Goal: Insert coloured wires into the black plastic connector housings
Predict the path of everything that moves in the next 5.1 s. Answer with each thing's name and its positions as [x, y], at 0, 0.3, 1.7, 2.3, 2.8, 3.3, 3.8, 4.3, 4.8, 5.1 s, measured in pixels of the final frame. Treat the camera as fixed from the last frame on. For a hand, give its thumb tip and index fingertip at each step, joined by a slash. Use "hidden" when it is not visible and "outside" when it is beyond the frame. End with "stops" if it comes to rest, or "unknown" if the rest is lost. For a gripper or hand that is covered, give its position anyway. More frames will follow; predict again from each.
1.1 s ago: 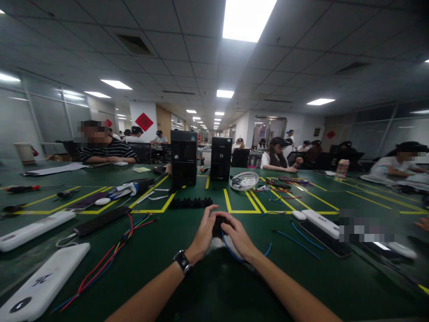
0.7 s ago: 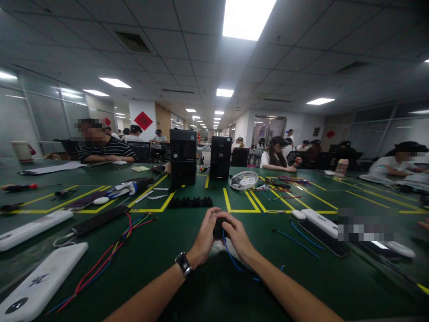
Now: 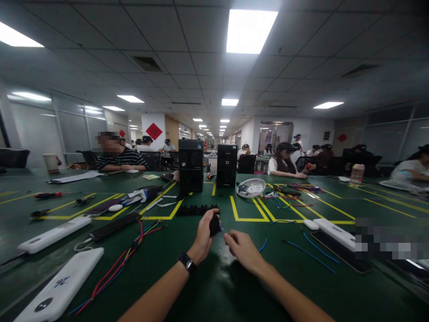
black connector housing: [214, 225] [213, 227] [215, 231] [213, 232] [202, 222] [225, 230] [229, 209] [232, 207] [271, 212] [275, 214]
black connector housing: [182, 211] [182, 211] [182, 211] [182, 211] [182, 211] [182, 211] [185, 210] [196, 208] [236, 211] [233, 212]
black connector housing: [193, 210] [193, 210] [193, 210] [193, 210] [193, 210] [193, 210] [193, 210] [205, 209] [245, 212] [243, 212]
black connector housing: [203, 209] [203, 209] [203, 209] [203, 209] [203, 209] [203, 209] [203, 209] [214, 209] [254, 212] [253, 213]
black connector housing: [213, 207] [213, 207] [213, 207] [213, 207] [213, 207] [213, 207] [213, 207] [224, 208] [263, 213] [264, 213]
short blue wire: [252, 252] [250, 252] [249, 249] [248, 251] [251, 250] [248, 232] [254, 214] [283, 221] stops
left hand: [213, 212]/[218, 210] [210, 214]/[216, 214] [214, 219]/[214, 215] [211, 219]/[211, 216] [200, 212]/[201, 210] [220, 214]/[221, 217] [184, 213]/[188, 202] [194, 212]/[200, 205] [236, 215]/[238, 206] [236, 207]/[235, 195]
right hand: [224, 235]/[224, 243] [224, 238]/[222, 244] [224, 243]/[223, 245] [224, 237]/[225, 239] [228, 238]/[228, 241] [228, 237]/[231, 230] [228, 213]/[231, 210] [231, 212]/[234, 209] [273, 216]/[272, 213] [279, 202]/[278, 203]

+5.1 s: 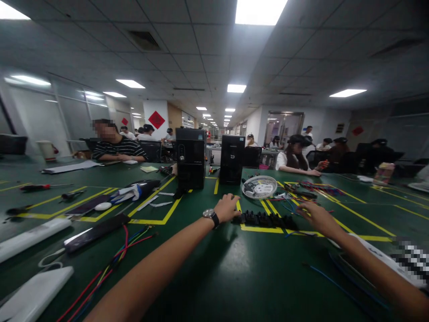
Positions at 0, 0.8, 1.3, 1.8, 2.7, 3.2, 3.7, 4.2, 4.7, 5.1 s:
black connector housing: [239, 218] [237, 218] [237, 218] [241, 218] [214, 235] [218, 235] [221, 237] [215, 236] [212, 238] [213, 239]
short blue wire: [339, 287] [339, 287] [337, 284] [285, 253] [243, 253] [235, 263] [235, 264] [226, 266] [223, 271] [223, 269]
left hand: [243, 215]/[242, 199] [132, 247]/[143, 236] [135, 250]/[135, 246] [246, 219]/[239, 211] [228, 249]/[218, 228] [218, 247]/[220, 227] [221, 243]/[223, 228] [217, 237]/[220, 227] [215, 236]/[213, 221] [217, 238]/[217, 224]
right hand: [298, 211]/[296, 211] [200, 244]/[200, 233] [333, 288]/[328, 285] [271, 237]/[265, 234] [231, 238]/[227, 247] [229, 248]/[229, 257] [226, 252]/[226, 260] [221, 259]/[216, 270] [217, 264]/[214, 273] [218, 264]/[213, 271]

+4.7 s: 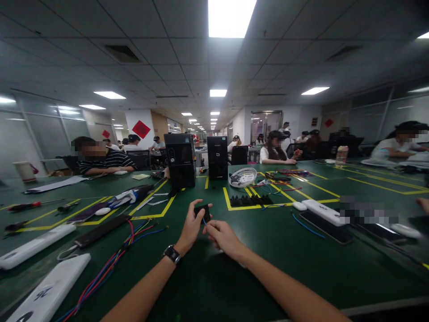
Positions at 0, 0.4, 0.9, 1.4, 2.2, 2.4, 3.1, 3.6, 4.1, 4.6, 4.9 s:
black connector housing: [202, 213] [203, 212] [201, 213] [197, 217] [198, 213] [190, 214] [191, 208] [180, 206] [173, 208] stops
black connector housing: [235, 201] [235, 201] [235, 201] [235, 201] [235, 201] [235, 201] [235, 201] [235, 201] [237, 202] [228, 209] [215, 223]
short blue wire: [213, 234] [213, 233] [215, 234] [211, 241] [211, 235] [215, 228] [219, 235] [158, 248] [156, 245] stops
short blue wire: [307, 228] [307, 228] [307, 228] [307, 228] [307, 228] [307, 228] [307, 228] [307, 228] [300, 220] [265, 216] [254, 220]
left hand: [204, 209]/[202, 201] [205, 209]/[205, 202] [197, 200]/[206, 202] [195, 207]/[194, 200] [197, 206]/[194, 198] [188, 206]/[188, 202] [192, 193]/[191, 192] [186, 205]/[183, 200] [236, 203]/[233, 195] [239, 212]/[232, 201] [227, 227]/[217, 209]
right hand: [207, 226]/[205, 234] [207, 225]/[204, 231] [210, 228]/[208, 237] [204, 230]/[204, 240] [207, 226]/[205, 238] [209, 223]/[207, 235] [215, 229]/[212, 233] [160, 254]/[156, 236] [292, 210]/[290, 208] [254, 210]/[251, 209] [240, 211]/[234, 210]

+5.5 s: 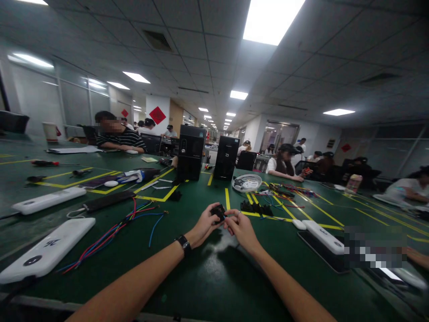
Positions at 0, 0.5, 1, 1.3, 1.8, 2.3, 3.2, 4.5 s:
short blue wire: [237, 231] [232, 232] [230, 230] [229, 233] [231, 235] [232, 229] [224, 227] [219, 224]
left hand: [220, 219]/[220, 204] [221, 217]/[222, 204] [221, 211]/[221, 203] [220, 210]/[220, 200] [218, 206]/[212, 194] [218, 205]/[221, 207] [211, 202]/[215, 204] [211, 199]/[215, 202]
right hand: [226, 218]/[224, 215] [226, 217]/[226, 219] [222, 221]/[222, 217] [221, 222]/[221, 226] [222, 223]/[218, 232] [223, 221]/[221, 229] [218, 220]/[216, 225] [216, 217]/[214, 227]

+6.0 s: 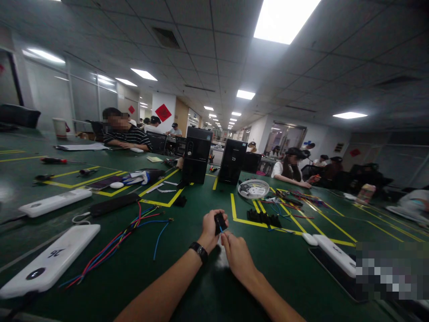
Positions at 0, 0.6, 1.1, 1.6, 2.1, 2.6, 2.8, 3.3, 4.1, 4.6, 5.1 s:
black connector housing: [219, 223] [210, 215] [201, 211] [196, 204] [193, 204] stops
black connector housing: [253, 216] [253, 216] [253, 216] [253, 216] [253, 216] [256, 217] [255, 218] [231, 229] [218, 223] stops
short blue wire: [287, 231] [287, 231] [287, 231] [287, 231] [287, 231] [288, 232] [293, 236] [302, 243] [237, 261] [236, 254] [233, 251]
short blue wire: [229, 245] [230, 235] [219, 248] [199, 242] [172, 238] stops
left hand: [220, 211]/[223, 213] [209, 204]/[212, 207] [208, 194]/[204, 202] [193, 210]/[201, 203] [200, 205]/[204, 196] [256, 221]/[253, 213] [257, 225]/[252, 215] [237, 242]/[230, 219] [220, 232]/[221, 214] [221, 235]/[222, 215] [221, 226]/[222, 216]
right hand: [224, 234]/[222, 245] [229, 231]/[226, 242] [223, 245]/[218, 243] [200, 241]/[195, 240] [227, 228]/[222, 227] [294, 235]/[290, 234] [292, 233]/[290, 235] [293, 238]/[291, 239] [224, 227]/[226, 230] [224, 229]/[227, 232] [223, 231]/[222, 232]

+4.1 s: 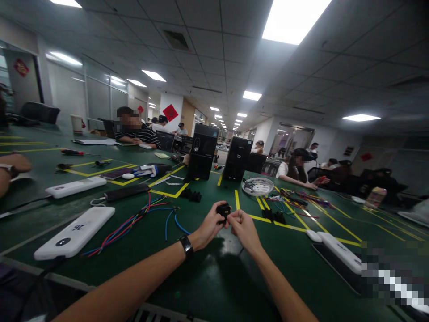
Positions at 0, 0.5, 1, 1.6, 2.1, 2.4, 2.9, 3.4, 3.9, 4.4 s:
black connector housing: [223, 211] [224, 212] [224, 213] [216, 212] [216, 209] [216, 208] [215, 210] [214, 210] [213, 215] [217, 217]
short blue wire: [241, 246] [240, 239] [237, 237] [228, 238] [225, 240] [224, 237] [221, 238] [224, 239] [226, 236] [234, 232]
left hand: [225, 219]/[226, 203] [226, 222]/[227, 204] [227, 214]/[227, 206] [217, 205]/[219, 205] [219, 206]/[219, 199] [219, 207]/[220, 201] [220, 209]/[221, 204] [219, 207]/[219, 203] [214, 199]/[219, 203] [215, 206]/[218, 204]
right hand: [229, 214]/[231, 218] [229, 216]/[231, 219] [228, 218]/[226, 220] [221, 227]/[219, 229] [219, 228]/[218, 234] [220, 228]/[218, 233] [217, 232]/[214, 241] [219, 230]/[218, 241] [222, 228]/[220, 235] [229, 219]/[225, 231]

